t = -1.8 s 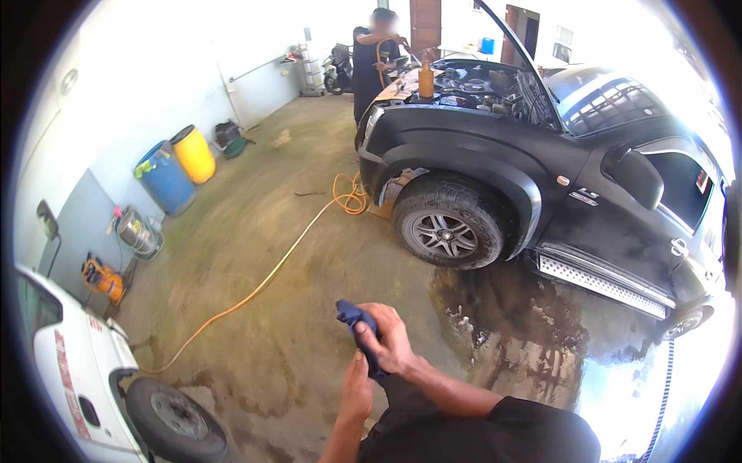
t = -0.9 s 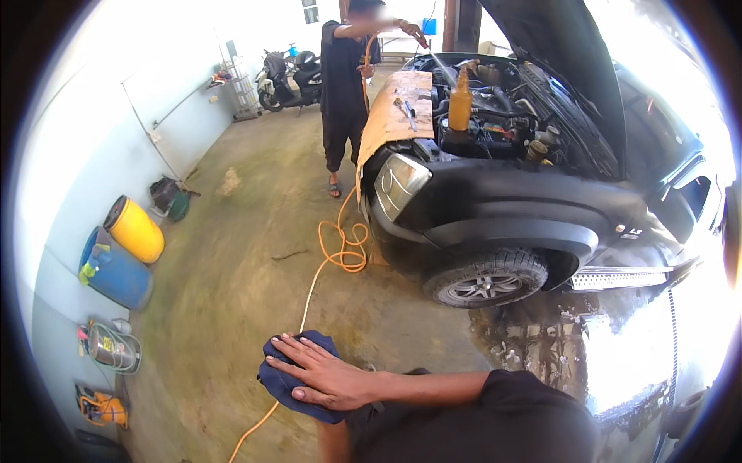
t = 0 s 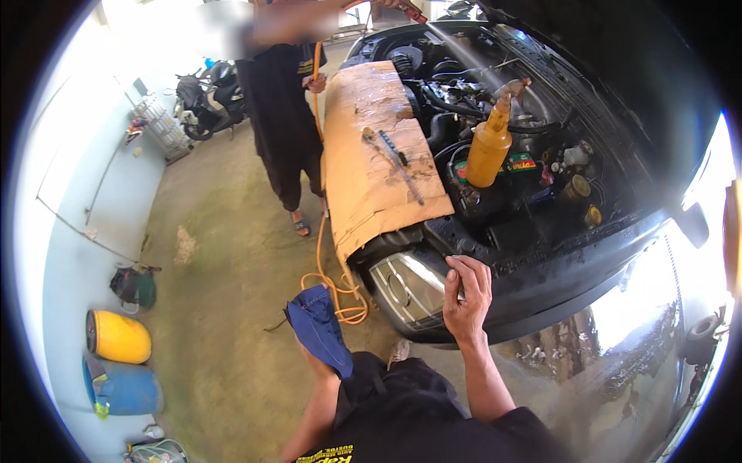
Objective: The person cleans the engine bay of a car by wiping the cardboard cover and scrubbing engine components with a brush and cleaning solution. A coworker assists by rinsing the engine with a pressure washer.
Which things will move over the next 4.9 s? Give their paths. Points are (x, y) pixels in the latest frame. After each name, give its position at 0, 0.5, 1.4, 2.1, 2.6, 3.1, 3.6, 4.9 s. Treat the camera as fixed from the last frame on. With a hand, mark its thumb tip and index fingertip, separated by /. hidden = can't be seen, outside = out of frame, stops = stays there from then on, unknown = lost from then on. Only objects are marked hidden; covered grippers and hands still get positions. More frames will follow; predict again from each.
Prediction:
dark blue cloth: (319, 329) (373, 217) (385, 213) (385, 213) (383, 213) (384, 213) (384, 213) (297, 302)
left hand: (321, 314)/(320, 294) (374, 208)/(378, 205) (399, 222)/(401, 212) (399, 223)/(401, 212) (398, 224)/(400, 212) (398, 222)/(399, 213) (398, 224)/(400, 212) (286, 299)/(313, 291)
right hand: (454, 272)/(452, 262) (465, 267)/(470, 256) (466, 268)/(474, 258) (468, 267)/(475, 257) (469, 265)/(475, 256) (470, 266)/(476, 257) (470, 266)/(476, 257) (272, 320)/(279, 288)

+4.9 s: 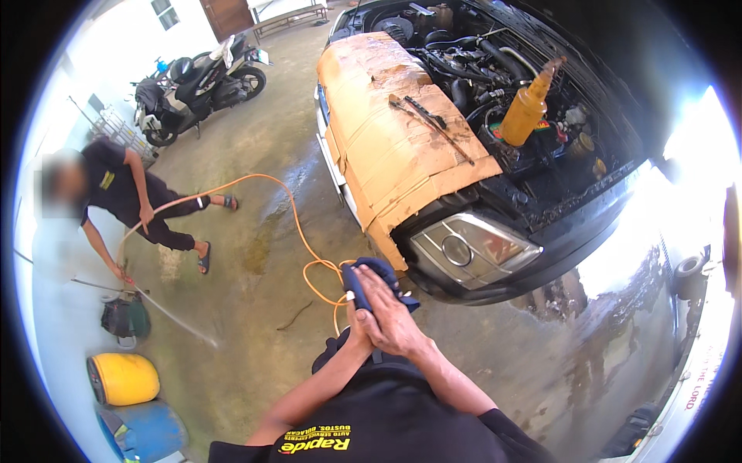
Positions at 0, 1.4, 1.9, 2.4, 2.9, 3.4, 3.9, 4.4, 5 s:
dark blue cloth: (373, 285) (264, 257) (257, 196) (262, 116) (322, 76) (360, 78) stops
left hand: (352, 285)/(375, 270) (267, 268)/(284, 248) (250, 198)/(269, 185) (253, 106)/(267, 103) (318, 70)/(329, 71) (353, 82)/(362, 77) (353, 87)/(360, 83) stops
right hand: (359, 311)/(359, 273) (257, 269)/(260, 231) (264, 204)/(264, 191) (369, 115)/(369, 107) (380, 117)/(382, 108) (387, 122)/(394, 116) stops

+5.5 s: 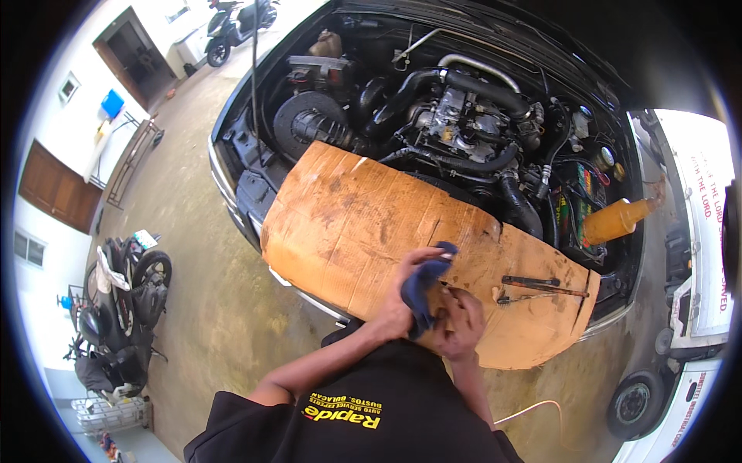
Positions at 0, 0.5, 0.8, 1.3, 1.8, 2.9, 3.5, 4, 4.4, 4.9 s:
dark blue cloth: (424, 287) (410, 289) (421, 308) (436, 314) (408, 293) (461, 338) (483, 325) (365, 268) (320, 239) (354, 232)
left hand: (433, 287)/(436, 254) (406, 275)/(422, 273) (392, 313)/(423, 276) (424, 296)/(434, 274) (403, 291)/(413, 266) (486, 316)/(502, 277) (461, 358)/(482, 292) (367, 278)/(370, 249) (313, 241)/(316, 228) (364, 240)/(358, 215)
right hand: (441, 309)/(443, 294) (421, 347)/(416, 329) (386, 359)/(405, 303) (412, 332)/(428, 293) (419, 346)/(423, 311) (496, 358)/(526, 304) (476, 359)/(507, 296) (425, 340)/(441, 297) (508, 321)/(513, 309) (530, 308)/(535, 296)

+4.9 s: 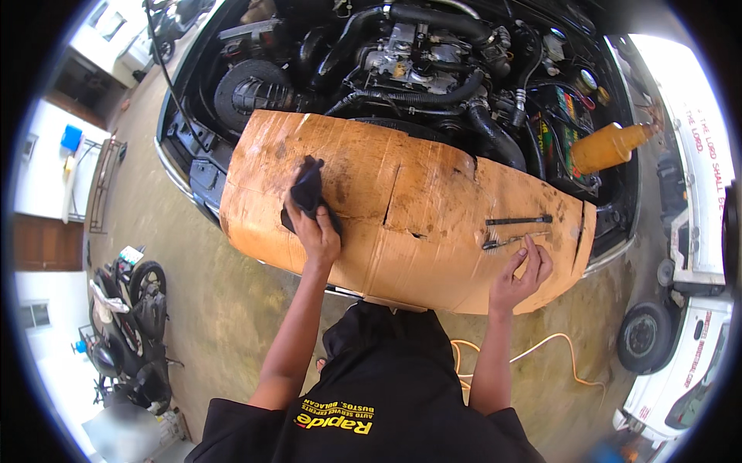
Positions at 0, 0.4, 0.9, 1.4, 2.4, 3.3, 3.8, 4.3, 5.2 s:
dark blue cloth: (307, 197) (306, 184) (327, 163) (293, 185) (294, 191) (305, 202) (302, 201) (352, 188) (332, 212)
left hand: (319, 203)/(309, 177) (325, 188)/(293, 159) (359, 169)/(347, 135) (312, 202)/(309, 187) (297, 202)/(290, 186) (312, 217)/(311, 206) (310, 214)/(308, 198) (362, 205)/(371, 180) (349, 228)/(351, 196)
right hand: (522, 251)/(526, 237) (439, 256)/(432, 242) (424, 246)/(416, 230) (430, 255)/(437, 244) (422, 249)/(433, 239) (415, 245)/(421, 235) (410, 245)/(416, 235) (423, 240)/(424, 228) (524, 245)/(527, 236)

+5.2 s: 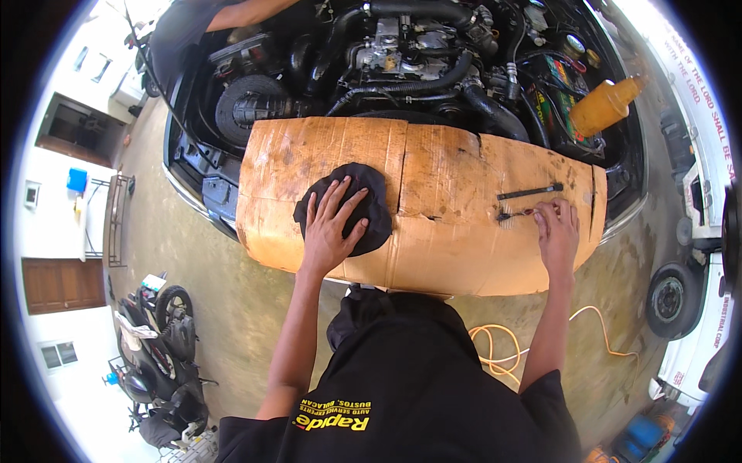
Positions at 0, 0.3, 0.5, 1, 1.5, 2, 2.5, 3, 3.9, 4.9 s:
dark blue cloth: (345, 208) (344, 208) (340, 197) (343, 176) stops
red and white toothbrush: (529, 212) (530, 216) (520, 156) (400, 100) (389, 97) (381, 101) (390, 101) (444, 47) (378, 39) (407, 32)
left hand: (365, 221)/(362, 190) (362, 216)/(362, 187) (368, 196)/(366, 173) (435, 269)/(436, 267) (434, 286)/(438, 285) (430, 290)/(436, 290) (429, 291)/(437, 291) (425, 298)/(440, 295) (478, 264)/(482, 265) unknown
right hand: (539, 216)/(540, 207) (541, 220)/(541, 213) (539, 167)/(537, 157) (394, 96)/(396, 88) (377, 98)/(376, 90) (375, 99)/(370, 95) (381, 97)/(380, 91) (437, 44)/(443, 39) (354, 26)/(368, 31) (383, 10)/(399, 14)

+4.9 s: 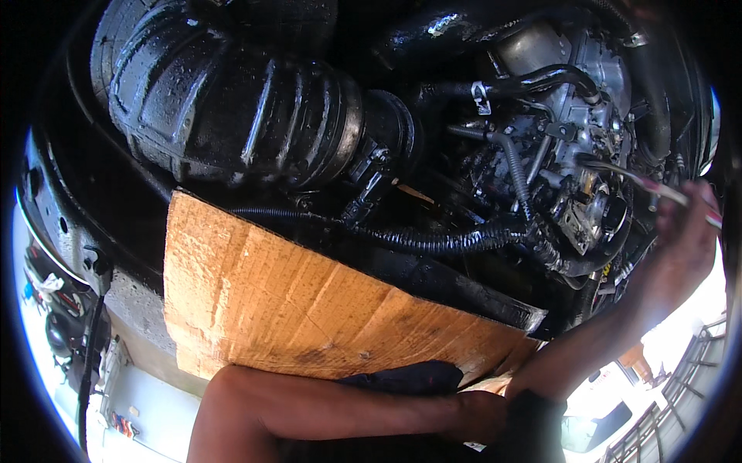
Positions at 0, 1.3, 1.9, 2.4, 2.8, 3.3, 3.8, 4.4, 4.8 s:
red and white toothbrush: (649, 185) (544, 142) (525, 163) (519, 166) (544, 162) (548, 165) (550, 171) (553, 169) (533, 151)
right hand: (694, 180)/(680, 179) (539, 116)/(557, 126) (537, 138)/(548, 147) (535, 143)/(546, 153) (551, 133)/(551, 143) (550, 130)/(547, 132) (553, 130)/(545, 115) (550, 125)/(545, 113) (547, 122)/(542, 120)

